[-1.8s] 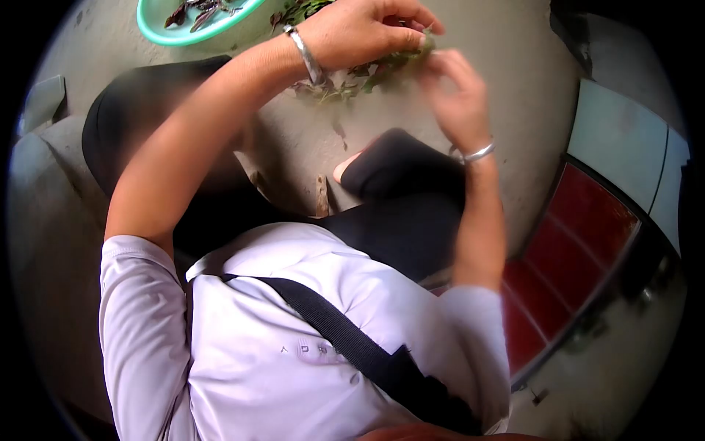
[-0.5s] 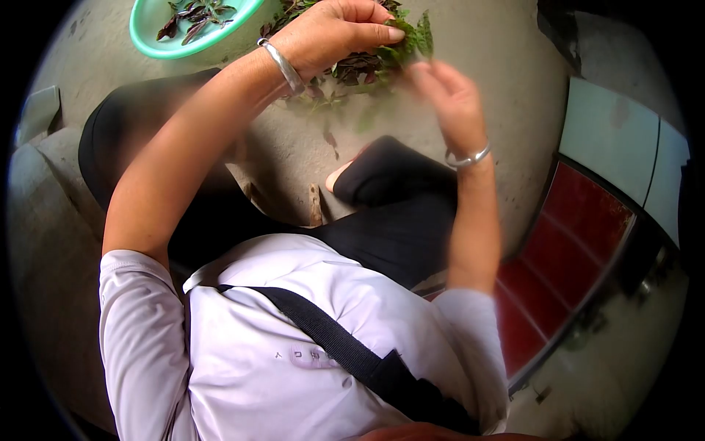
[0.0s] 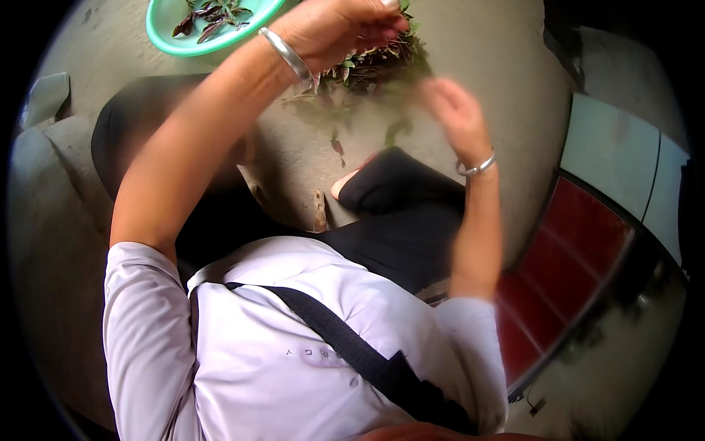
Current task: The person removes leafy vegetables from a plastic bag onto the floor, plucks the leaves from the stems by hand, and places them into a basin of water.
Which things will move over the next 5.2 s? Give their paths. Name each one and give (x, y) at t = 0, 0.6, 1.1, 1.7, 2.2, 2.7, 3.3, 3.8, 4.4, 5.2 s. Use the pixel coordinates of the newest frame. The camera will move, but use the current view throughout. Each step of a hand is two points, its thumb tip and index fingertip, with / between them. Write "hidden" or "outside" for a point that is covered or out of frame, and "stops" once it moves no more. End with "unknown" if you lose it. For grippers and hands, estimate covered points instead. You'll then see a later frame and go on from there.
green leafy sprig: (403, 97) (444, 103) (417, 114) (352, 23) hidden hidden hidden hidden hidden hidden
thin sprig with a few green leaves: hidden hidden hidden hidden (296, 99) (304, 99) (311, 97) (406, 89) (421, 65) (401, 72)
left hand: outside/(400, 14) (348, 120)/(361, 105) (410, 71)/(401, 81) (325, 158)/(318, 146) (323, 183)/(319, 176) (323, 173)/(321, 162) (323, 155)/(320, 148) (387, 84)/(387, 82) (431, 90)/(430, 110) (423, 105)/(420, 123)
right hand: (430, 90)/(424, 92) (453, 100)/(441, 92) (426, 108)/(415, 107) (385, 25)/(377, 25) (307, 102)/(306, 99) (322, 111)/(317, 107) (319, 102)/(323, 106) (453, 84)/(429, 81) (462, 95)/(460, 74) (487, 89)/(500, 81)

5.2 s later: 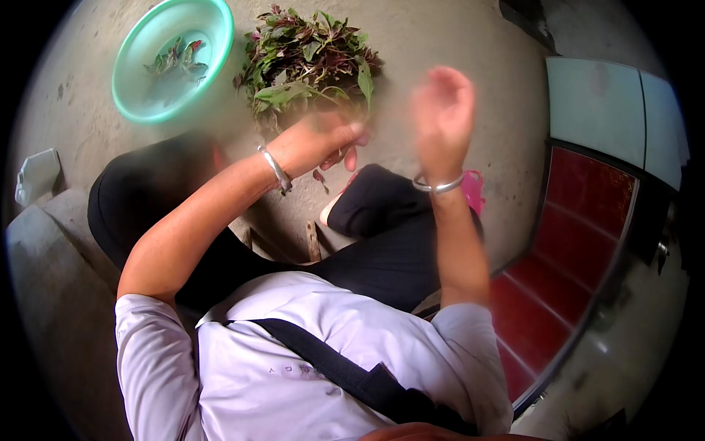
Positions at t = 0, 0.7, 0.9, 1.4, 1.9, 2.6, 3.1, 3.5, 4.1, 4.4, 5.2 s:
thin sprig with a few green leaves: (331, 99) (330, 107) (343, 96) (327, 85) (342, 85) (353, 95) (343, 98) (345, 104) (345, 106) (353, 105) (370, 96)
left hand: (358, 126)/(364, 143) (366, 148)/(357, 171) (361, 155)/(360, 173) (347, 116)/(356, 126) (350, 132)/(354, 134) (350, 123)/(352, 119) (342, 110)/(343, 110) (343, 120)/(341, 116) (337, 110)/(338, 108) (345, 120)/(348, 115) (337, 131)/(351, 121)
right hand: (417, 90)/(429, 76) (367, 116)/(367, 111) (379, 105)/(379, 104) (379, 134)/(382, 126) (361, 110)/(360, 106) (373, 113)/(370, 101) (364, 116)/(360, 103) (359, 116)/(358, 108) (366, 113)/(362, 105) (369, 108)/(367, 101) (395, 90)/(385, 87)

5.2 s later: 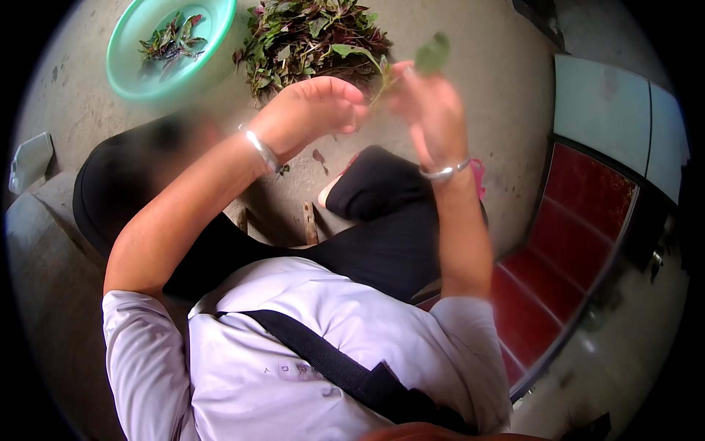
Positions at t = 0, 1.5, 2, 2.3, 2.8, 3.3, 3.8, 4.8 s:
thin sprig with a few green leaves: (386, 75) (174, 32) hidden hidden hidden hidden hidden hidden
small green and purple leafy sprig: hidden hidden hidden (267, 113) (310, 84) (306, 68) (325, 61) (406, 53)
left hand: (347, 110)/(362, 100) (205, 19)/(189, 20) (231, 11)/(233, 1) (235, 16)/(237, 12) (269, 41)/(273, 37) (332, 100)/(336, 83) (335, 90)/(334, 82) (319, 123)/(323, 92)
right hand: (414, 71)/(402, 67) (415, 68)/(404, 59) (319, 116)/(315, 113) (280, 129)/(279, 119) (340, 90)/(332, 88) (344, 101)/(355, 82) (359, 98)/(367, 83) (403, 84)/(404, 71)

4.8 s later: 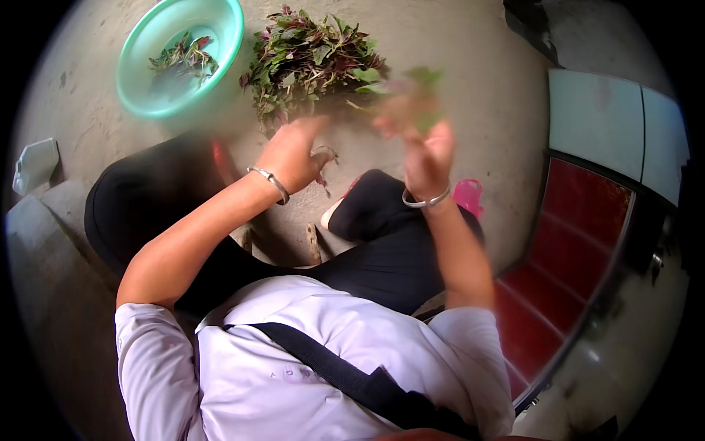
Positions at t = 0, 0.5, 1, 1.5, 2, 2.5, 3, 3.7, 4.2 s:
small green and purple leafy sprig: (403, 94) (350, 87) (326, 94) (184, 51) (170, 49) hidden hidden hidden hidden
sprig with broad green leaves: hidden hidden hidden hidden (333, 42) (329, 40) (326, 45) (322, 109) (339, 116)
left hand: (324, 151)/(328, 121) (353, 121)/(357, 106) (319, 100)/(323, 95) (216, 41)/(220, 40) (271, 63)/(281, 59) (288, 75)/(298, 70) (290, 77)/(298, 71) (336, 107)/(343, 99) (350, 123)/(365, 119)
right hand: (401, 116)/(402, 104) (369, 126)/(377, 117) (373, 115)/(370, 116) (356, 96)/(351, 95) (325, 54)/(324, 61) (326, 49)/(322, 63) (327, 66)/(322, 72) (356, 129)/(359, 122) (378, 127)/(371, 98)

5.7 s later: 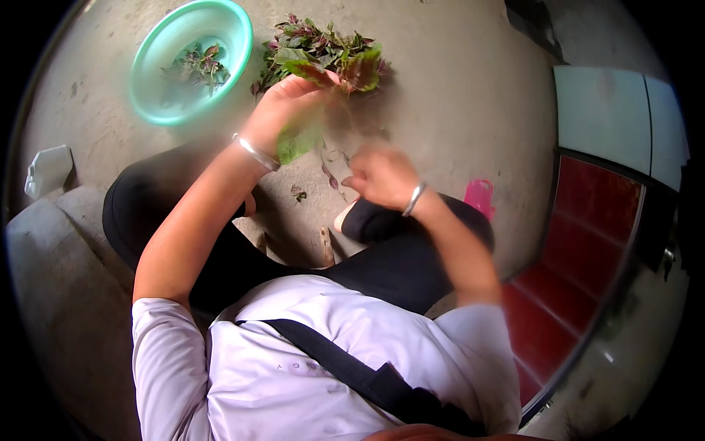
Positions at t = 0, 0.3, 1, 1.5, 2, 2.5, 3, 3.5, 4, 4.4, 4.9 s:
sprig with broad green leaves: (325, 88) (316, 90) (330, 104) (328, 92) (247, 56) (194, 52) (194, 52) hidden hidden hidden hidden
large green and purple leafy sprig: hidden hidden hidden hidden hidden hidden (358, 76) (382, 49) (337, 68) (369, 91) (367, 77)
left hand: (324, 86)/(338, 79) (333, 94)/(342, 82) (344, 113)/(353, 104) (342, 109)/(349, 100) (235, 61)/(234, 53) (239, 46)/(244, 41) (258, 52)/(267, 45) (342, 101)/(348, 94) (358, 106)/(356, 93) (357, 112)/(359, 102) (363, 120)/(362, 120)
right hand: (353, 188)/(362, 179) (342, 200)/(335, 184) (388, 121)/(382, 105) (404, 108)/(400, 107) (415, 101)/(412, 96) (362, 65)/(359, 60) (367, 79)/(367, 81) (392, 108)/(399, 99) (369, 121)/(373, 103) (384, 108)/(382, 94) (380, 111)/(375, 103)

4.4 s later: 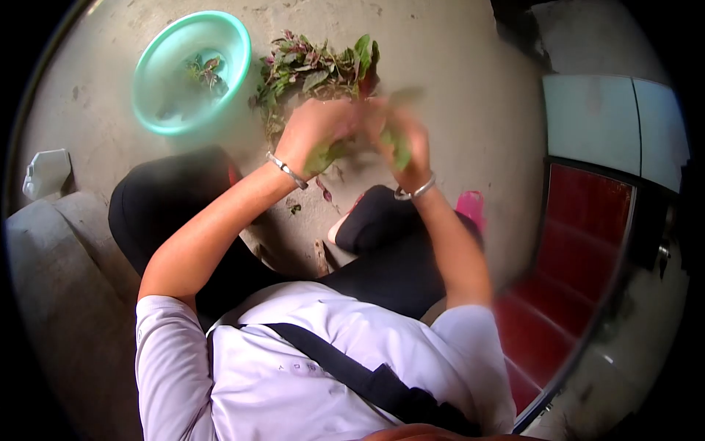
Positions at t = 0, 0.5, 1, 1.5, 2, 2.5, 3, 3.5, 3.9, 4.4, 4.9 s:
large green and purple leafy sprig: (361, 105) (360, 92) (384, 91) (409, 105) (420, 90) (372, 107) (368, 113) (371, 102) (367, 98) (369, 93) (374, 89)
left hand: (350, 125)/(352, 115) (356, 132)/(355, 132) (355, 137)/(358, 142) (346, 108)/(353, 111) (314, 176)/(321, 157) (347, 127)/(358, 112) (340, 108)/(353, 108) (331, 101)/(345, 103) (328, 103)/(335, 103) (304, 84)/(325, 96) (319, 95)/(328, 94)
right hand: (376, 121)/(373, 108) (371, 123)/(366, 116) (380, 124)/(375, 113) (375, 117)/(370, 111) (409, 111)/(403, 106) (379, 127)/(383, 125) (375, 132)/(374, 127) (377, 131)/(373, 122) (377, 127)/(372, 120) (382, 125)/(372, 121) (386, 122)/(375, 119)

